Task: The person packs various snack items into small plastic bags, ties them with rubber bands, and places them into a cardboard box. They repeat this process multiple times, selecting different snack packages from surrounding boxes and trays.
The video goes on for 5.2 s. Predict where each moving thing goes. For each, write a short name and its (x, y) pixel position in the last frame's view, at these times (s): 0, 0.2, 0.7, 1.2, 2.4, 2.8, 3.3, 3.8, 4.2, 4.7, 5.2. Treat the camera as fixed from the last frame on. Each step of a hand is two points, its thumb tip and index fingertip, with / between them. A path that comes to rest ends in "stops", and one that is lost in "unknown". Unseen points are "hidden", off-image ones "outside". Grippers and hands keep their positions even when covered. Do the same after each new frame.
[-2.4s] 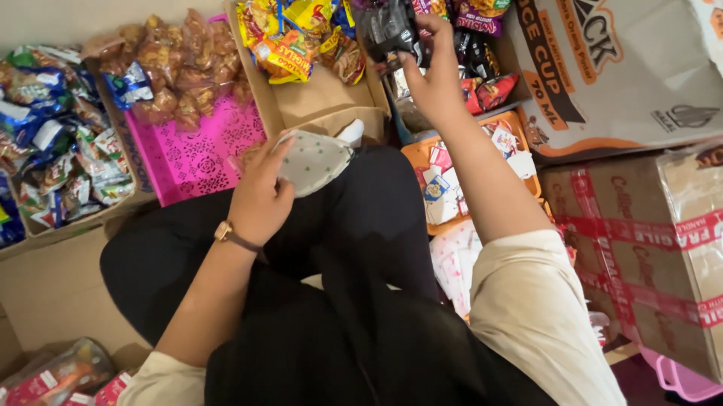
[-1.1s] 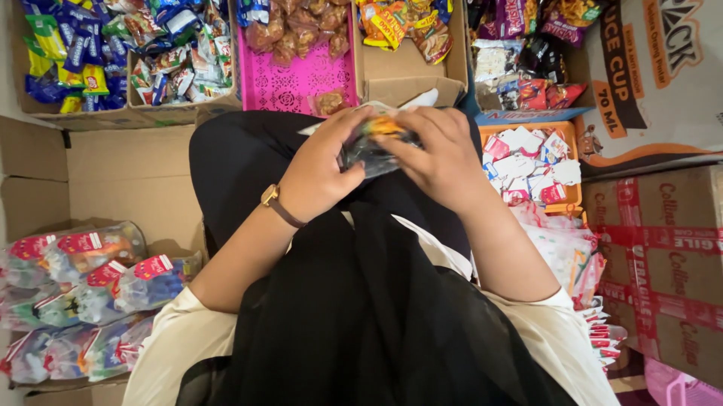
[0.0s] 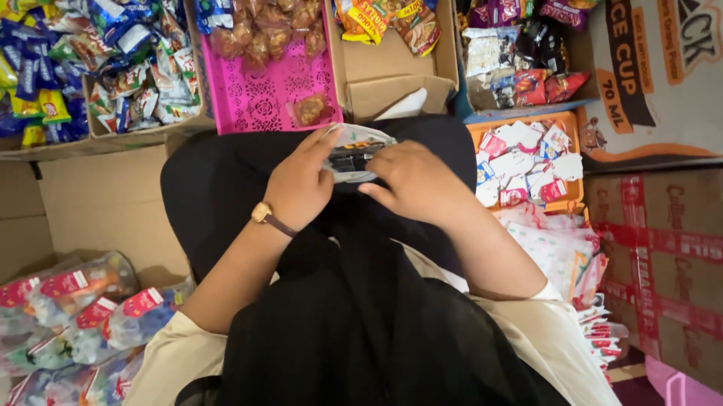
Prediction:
translucent drawstring bag with green tree print: (356, 155) (349, 137) (327, 97) (322, 92) (263, 159) (297, 157) (306, 168) (312, 183) (314, 187) (314, 168) (315, 122)
black snack packet: (356, 158) (349, 145) (325, 88) (319, 83) hidden (274, 173) (291, 175) (305, 176) (316, 177) (313, 153) (330, 112)
orange and yellow Migelas packet: (365, 19) (365, 19) (365, 19) (374, 30) (300, 193) (313, 167) (312, 175) (309, 190) (307, 203) (307, 177) (300, 128)
left hand: (323, 172)/(341, 130) (319, 151)/(332, 103) (306, 110)/(316, 71) (299, 99)/(311, 70) (293, 197)/(311, 151) (258, 194)/(193, 150) (278, 180)/(264, 164) (318, 202)/(319, 190) (294, 201)/(301, 165) (292, 192)/(295, 151) (222, 124)/(212, 107)
right hand: (361, 189)/(368, 172) (389, 121)/(384, 109) (388, 34)/(386, 37) (388, 29)/(389, 28) (307, 212)/(300, 175) (333, 168)/(329, 140) (335, 160)/(330, 167) (307, 215)/(311, 213) (333, 193)/(326, 174) (348, 170)/(332, 146) (341, 136)/(338, 94)

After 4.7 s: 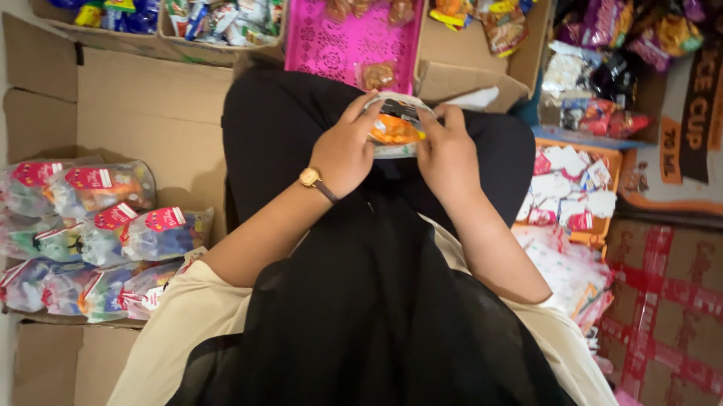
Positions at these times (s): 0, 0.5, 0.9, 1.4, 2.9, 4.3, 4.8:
translucent drawstring bag with green tree print: (395, 126) (407, 81) (390, 72) (379, 77) (370, 124) (233, 16) (252, 35)
black snack packet: (400, 111) (426, 76) (404, 66) (395, 68) hidden hidden hidden
orange and yellow Migelas packet: (394, 131) (404, 85) (384, 76) (376, 80) (372, 138) (232, 24) (257, 43)
green, white and red snack packet: hidden hidden outside (234, 8) (368, 116) (233, 21) (251, 28)
left hand: (366, 144)/(384, 103) (305, 57)/(298, 38) (237, 25)/(228, 1) (227, 28)/(216, 10) (363, 114)/(355, 113) (158, 40)/(162, 43) (125, 1)/outside
right hand: (427, 138)/(421, 109) (429, 103)/(440, 60) (410, 95)/(421, 50) (402, 101)/(410, 56) (390, 157)/(376, 102) (279, 47)/outside (282, 57)/(271, 7)

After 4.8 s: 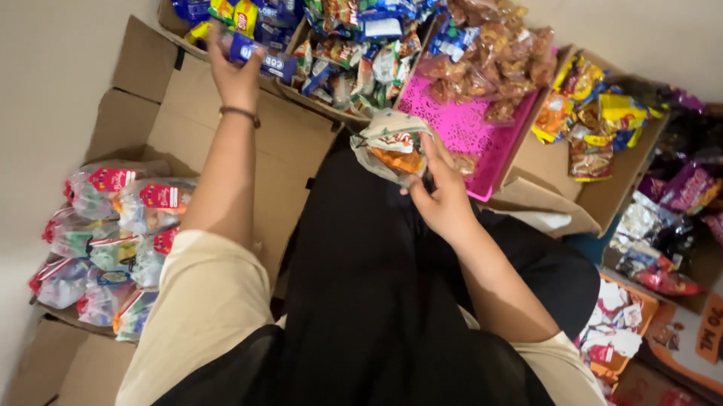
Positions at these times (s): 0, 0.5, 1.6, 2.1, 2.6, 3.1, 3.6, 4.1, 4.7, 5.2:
translucent drawstring bag with green tree print: (393, 148) (401, 188) (400, 270) (402, 305) (401, 318) (403, 306) (387, 289) (384, 294) (399, 271) (406, 323)
orange and yellow Migelas packet: (398, 161) hidden hidden hidden (408, 329) (408, 316) (394, 294) (389, 292) (403, 279) (403, 333)
green, white and red snack packet: (394, 142) (406, 190) (402, 272) (404, 296) (403, 296) hidden hidden hidden hidden hidden
blue cookie pack: (260, 56) (373, 214) hidden (424, 303) hidden hidden hidden hidden hidden hidden
left hand: (260, 48)/(218, 22) (361, 214)/(331, 206) (429, 305)/(433, 291) (401, 334)/(401, 307) (360, 301)/(367, 295) (314, 291)/(324, 284) (296, 306)/(332, 308) (322, 317)/(337, 327) (372, 275)/(374, 247) (388, 307)/(399, 296)
right hand: (413, 175)/(424, 134) (402, 230)/(430, 186) (408, 297)/(437, 266) (432, 307)/(432, 256) (454, 319)/(441, 307) (501, 274)/(495, 269) (445, 299)/(457, 238) (380, 282)/(382, 226) (412, 253)/(430, 210) (437, 320)/(429, 308)

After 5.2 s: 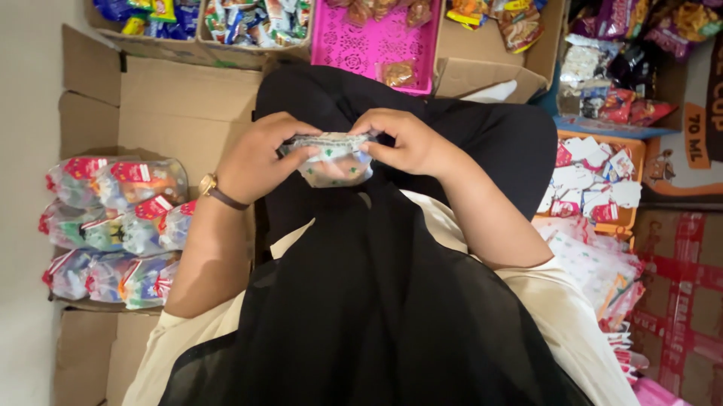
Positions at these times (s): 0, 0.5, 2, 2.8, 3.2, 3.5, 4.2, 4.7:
translucent drawstring bag with green tree print: (336, 159) (366, 133) (539, 160) (525, 164) (519, 148) (488, 141) (476, 144) (505, 163)
blue and white gift tag: hidden hidden (553, 171) (556, 168) (574, 163) (523, 163) (515, 158) (552, 161)
left hand: (314, 149)/(320, 135) (349, 122)/(350, 113) (525, 146)/(524, 142) (509, 148)/(508, 143) (502, 133)/(500, 125) (480, 125)/(481, 113) (459, 129)/(460, 114) (445, 171)/(421, 179)
right hand: (361, 145)/(350, 137) (414, 130)/(412, 121) (558, 172)/(551, 167) (571, 179)/(574, 172) (592, 168)/(589, 131) (549, 165)/(545, 128) (549, 142)/(556, 128) (637, 125)/(656, 127)

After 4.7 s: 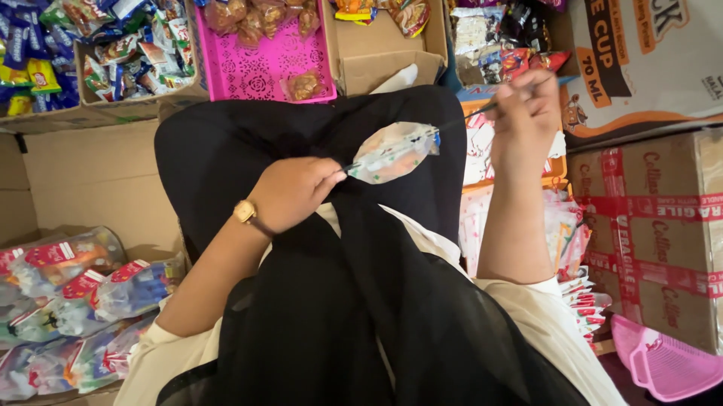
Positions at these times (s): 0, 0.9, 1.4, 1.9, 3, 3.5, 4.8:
translucent drawstring bag with green tree print: (393, 153) (408, 163) (374, 175) (377, 175) (363, 182) (357, 159) (354, 173)
blue and white gift tag: (435, 141) (433, 176) (395, 196) hidden hidden (373, 192) (389, 155)
left hand: (341, 176)/(320, 189) (398, 183)/(413, 125) (350, 118)/(371, 135) (326, 127)/(341, 137) (375, 159)/(382, 149) (287, 94)/(298, 120) (359, 170)/(368, 125)
right hand: (502, 87)/(517, 85) (459, 142)/(474, 123) (382, 164)/(373, 148) (391, 146)/(370, 135) (380, 162)/(377, 159) (390, 175)/(378, 169) (401, 105)/(412, 47)

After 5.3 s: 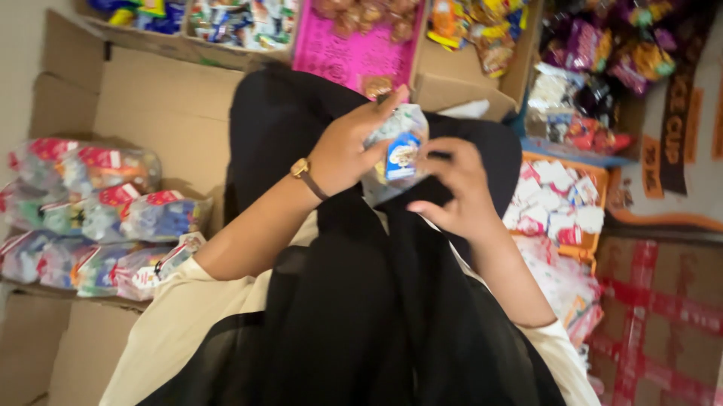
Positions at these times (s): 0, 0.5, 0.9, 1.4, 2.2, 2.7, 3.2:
translucent drawstring bag with green tree print: (395, 152) (386, 166) (269, 102) (128, 146) (136, 178) stops
blue and white gift tag: (401, 157) (414, 151) (296, 102) (134, 139) (139, 158) (143, 169) (143, 169)
left hand: (399, 143)/(409, 91) (384, 179)/(387, 127) (275, 107)/(266, 77) (121, 156)/(87, 127) (170, 184)/(174, 139) (202, 150)/(191, 134) (296, 92)/(285, 79)
right hand: (405, 213)/(413, 166) (409, 178)/(418, 144) (420, 118)/(420, 87) (469, 104)/(467, 94) (467, 102)/(465, 95) (478, 110)/(478, 98) (562, 155)/(567, 146)

